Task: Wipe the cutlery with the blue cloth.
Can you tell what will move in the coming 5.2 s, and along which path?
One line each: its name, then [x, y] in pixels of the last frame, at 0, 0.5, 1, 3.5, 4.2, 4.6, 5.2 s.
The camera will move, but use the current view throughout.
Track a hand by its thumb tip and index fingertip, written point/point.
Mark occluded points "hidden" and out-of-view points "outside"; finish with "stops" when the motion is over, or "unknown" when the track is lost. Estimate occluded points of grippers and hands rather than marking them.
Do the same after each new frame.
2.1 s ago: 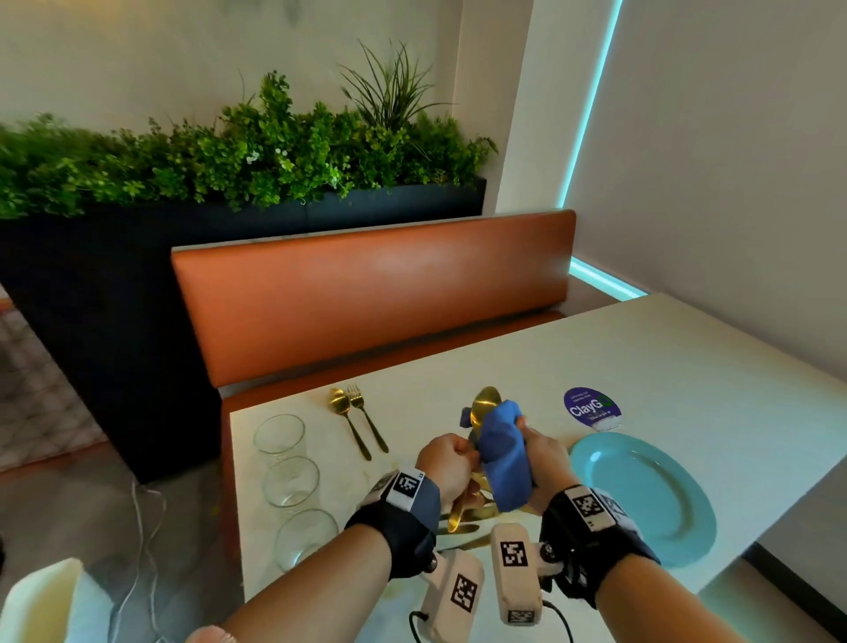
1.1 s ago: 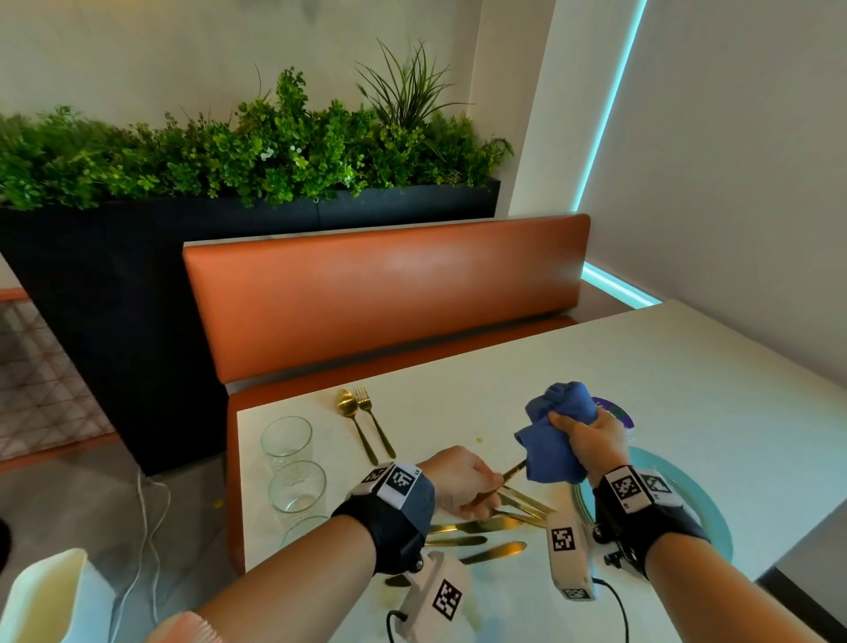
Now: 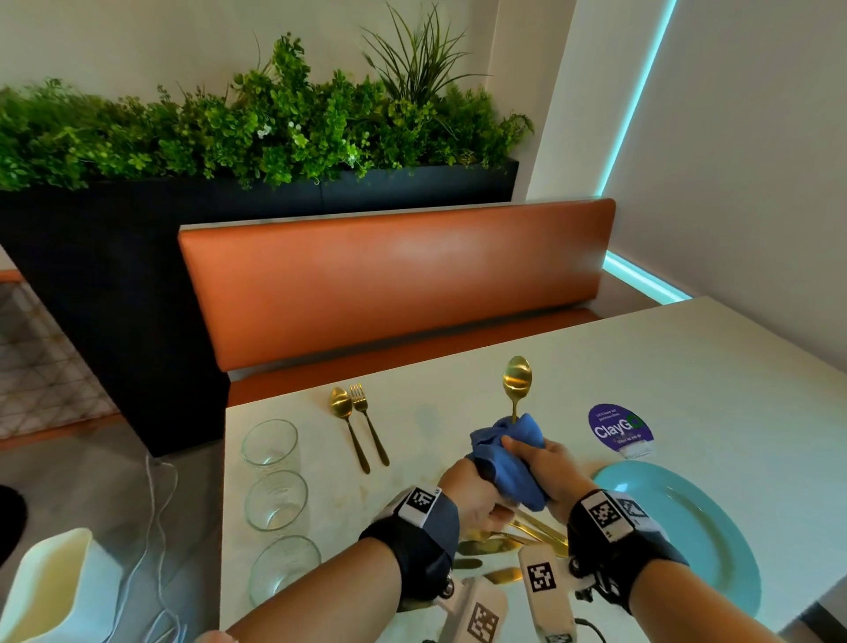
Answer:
blue cloth: [510, 459] [492, 457] [495, 459] [616, 551] [526, 507] [508, 506] [515, 483]
gold spoon: [513, 419] [471, 408] [371, 409] [364, 419] stops
gold spoon: [521, 538] [521, 538] [521, 538] [512, 550] [518, 567] [488, 561] [500, 553]
left hand: [503, 497]/[508, 498] [480, 409]/[483, 421] [375, 392]/[358, 400] [511, 535]/[513, 545] [518, 535]/[521, 562] [490, 540]/[487, 561] [511, 539]/[511, 559]
right hand: [503, 439]/[503, 446] [473, 442]/[479, 442] [475, 445]/[482, 444] [601, 511]/[612, 529] [513, 500]/[512, 505] [489, 492]/[486, 502] [511, 475]/[519, 472]

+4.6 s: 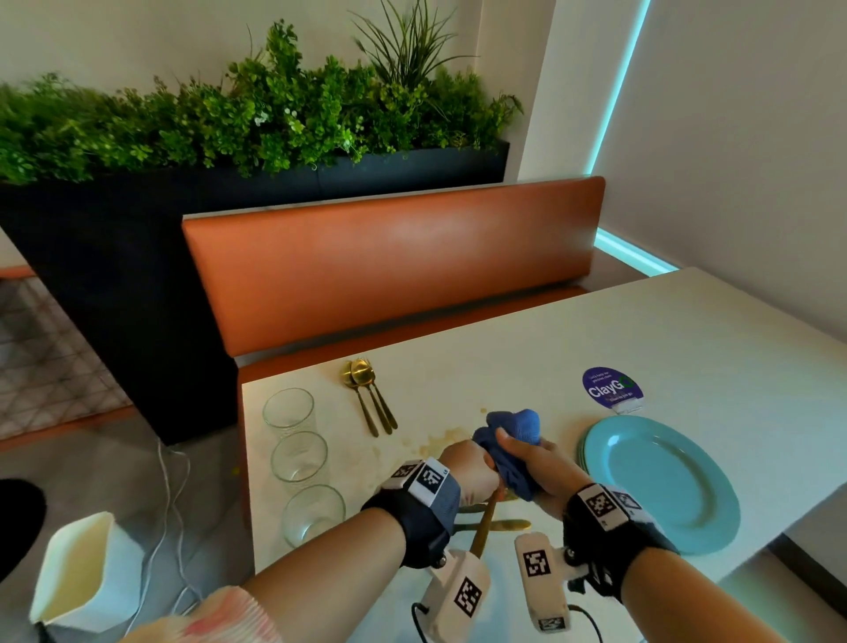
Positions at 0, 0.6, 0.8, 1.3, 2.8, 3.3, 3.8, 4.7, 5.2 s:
blue cloth: [511, 448] [516, 428] [536, 423] [561, 403] [481, 411] [502, 399] [522, 398] [631, 446] [639, 464]
gold spoon: [495, 493] [505, 487] [518, 464] [485, 402] [471, 368] [406, 369] [390, 384] stops
left hand: [496, 476]/[494, 490] [515, 471]/[515, 489] [516, 484]/[517, 506] [476, 429]/[482, 443] [478, 368]/[475, 374] [409, 357]/[399, 375] [392, 382]/[379, 387] [526, 460]/[515, 460] [535, 446]/[538, 456]
right hand: [493, 436]/[491, 448] [513, 421]/[520, 419] [534, 401]/[543, 423] [566, 377]/[565, 396] [465, 410]/[477, 419] [490, 389]/[499, 396] [509, 387]/[520, 394] [617, 429]/[633, 443] [626, 449]/[637, 454]

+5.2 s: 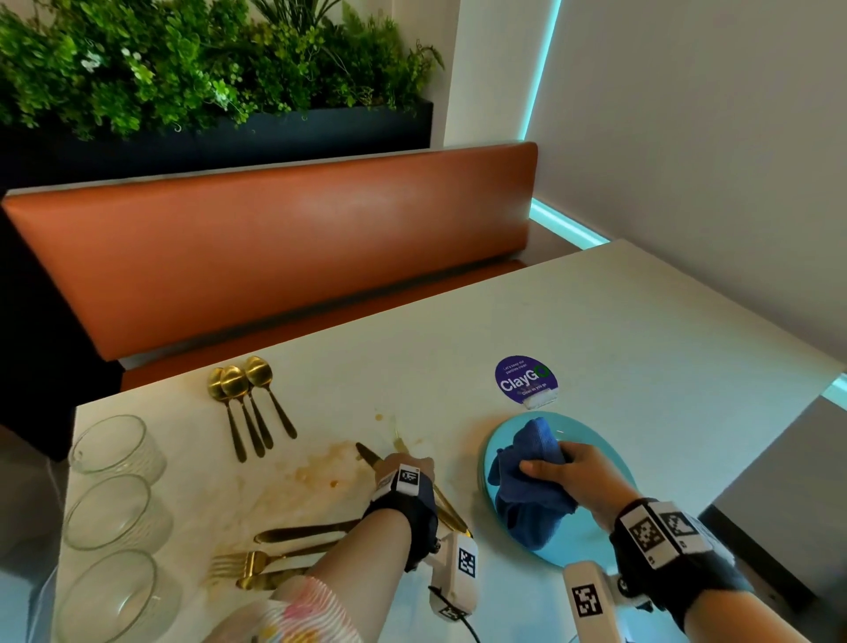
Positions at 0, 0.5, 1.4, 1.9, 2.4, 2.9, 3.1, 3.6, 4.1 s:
blue cloth: [529, 483] [471, 486] [388, 518] [416, 469] [408, 489] [331, 523] [340, 504] [376, 479] [372, 425]
gold fork: [417, 471] [433, 496] [353, 585] [383, 515] [349, 458] [358, 443] [356, 435] [378, 402] [356, 374]
left hand: [427, 460]/[425, 475] [432, 484]/[436, 497] [354, 579]/[334, 614] [336, 582]/[348, 592] [300, 529]/[317, 536] [327, 512]/[311, 544] [333, 547]/[342, 553] [337, 460]/[340, 461] [348, 372]/[350, 382]
right hand: [515, 467]/[530, 468] [484, 446]/[472, 470] [385, 490]/[405, 499] [408, 436]/[430, 457] [419, 443]/[421, 474] [318, 483]/[333, 510] [329, 468]/[342, 499] [366, 447]/[377, 454] [364, 414]/[369, 416]

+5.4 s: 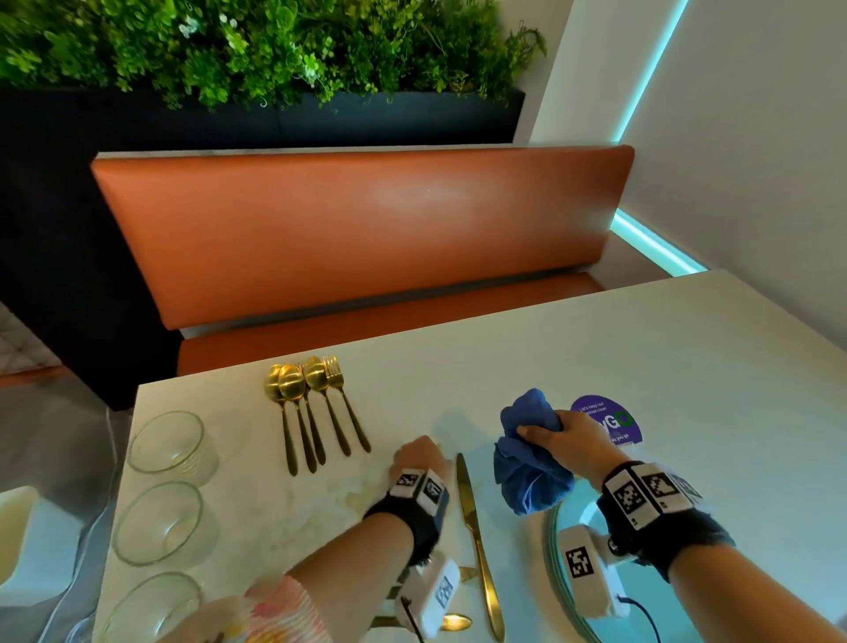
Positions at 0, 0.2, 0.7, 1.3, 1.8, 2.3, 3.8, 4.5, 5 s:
blue cloth: [529, 453] [556, 482] [591, 546] [594, 557] [563, 571] [494, 559] [527, 494] [508, 523] [441, 538]
gold knife: [478, 541] [476, 535] [474, 535] [472, 535] [512, 558] [488, 639] [436, 575] [442, 532] [446, 518]
left hand: [448, 457]/[430, 460] [485, 534]/[469, 519] unknown
right hand: [518, 424]/[532, 438] [546, 452]/[562, 470] [578, 513]/[595, 530] [580, 526]/[599, 543] [563, 532]/[572, 572] [493, 538]/[494, 551] [531, 458]/[536, 475] [531, 481]/[518, 504] [440, 494]/[449, 517]

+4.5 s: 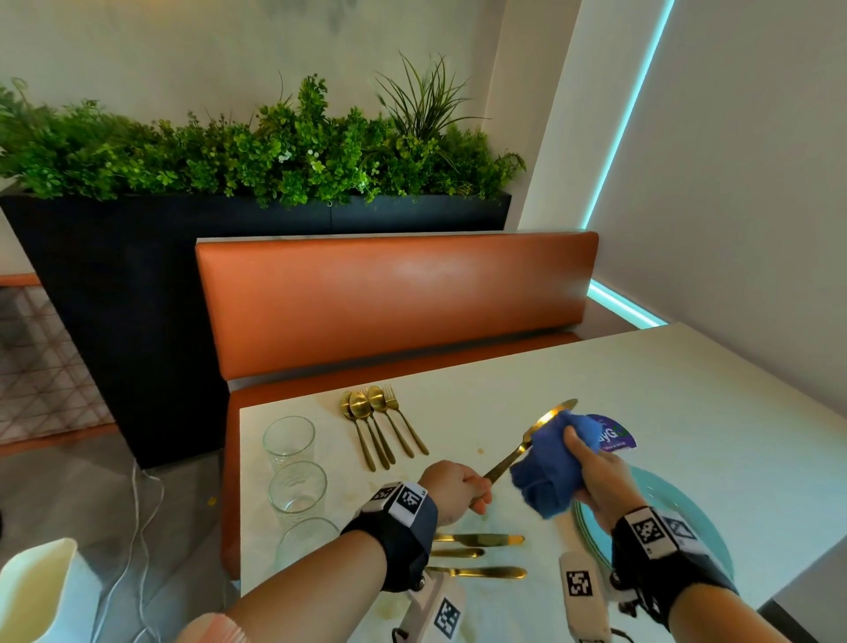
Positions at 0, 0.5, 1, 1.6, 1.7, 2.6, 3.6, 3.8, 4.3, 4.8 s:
blue cloth: [552, 464] [510, 472] [502, 477] [507, 473] [501, 467] [524, 428] [542, 456] [548, 492] [572, 545] [554, 531]
gold knife: [517, 452] [518, 445] [509, 433] [496, 418] [490, 414] [421, 409] [414, 415] stops
left hand: [487, 472]/[493, 498] [498, 479]/[501, 509] [505, 495]/[493, 503] [481, 427]/[491, 427] [480, 425]/[493, 424] [423, 410]/[413, 418] [464, 460]/[443, 464] [432, 507]/[424, 505] [427, 526]/[421, 529] [422, 525]/[426, 517]
right hand: [565, 430]/[557, 453] [507, 442]/[514, 459] [493, 452]/[501, 465] [494, 455]/[502, 458] [487, 450]/[496, 452] [514, 416]/[521, 420] [530, 437]/[542, 446] [536, 469]/[551, 479] [557, 521]/[577, 534] [540, 508]/[556, 519]

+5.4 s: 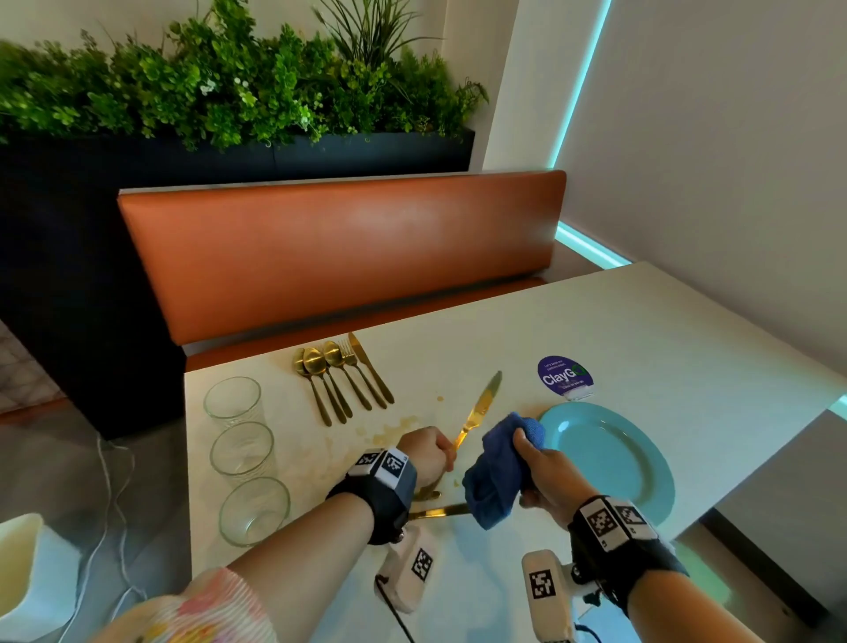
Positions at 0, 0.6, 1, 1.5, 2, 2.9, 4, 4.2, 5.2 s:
blue cloth: [499, 469] [532, 412] [541, 406] [512, 409] [494, 411] [465, 434] [448, 379] [456, 377] [470, 368]
gold knife: [462, 435] [485, 447] [484, 438] [486, 418] [501, 393] [483, 371] [416, 339] [389, 343] [378, 367]
left hand: [450, 454]/[453, 458] [476, 452]/[478, 455] [466, 448]/[465, 448] [470, 437]/[469, 435] [475, 416]/[481, 419] [455, 423]/[450, 428] [425, 335]/[414, 342] [399, 335]/[385, 350] [390, 369]/[372, 376]
right hand: [511, 430]/[512, 465] [537, 386]/[541, 402] [551, 377]/[551, 395] [525, 378]/[525, 394] [485, 384]/[490, 405] [450, 400]/[468, 415] [434, 375]/[440, 377] [446, 363]/[449, 367] [460, 350]/[464, 356]

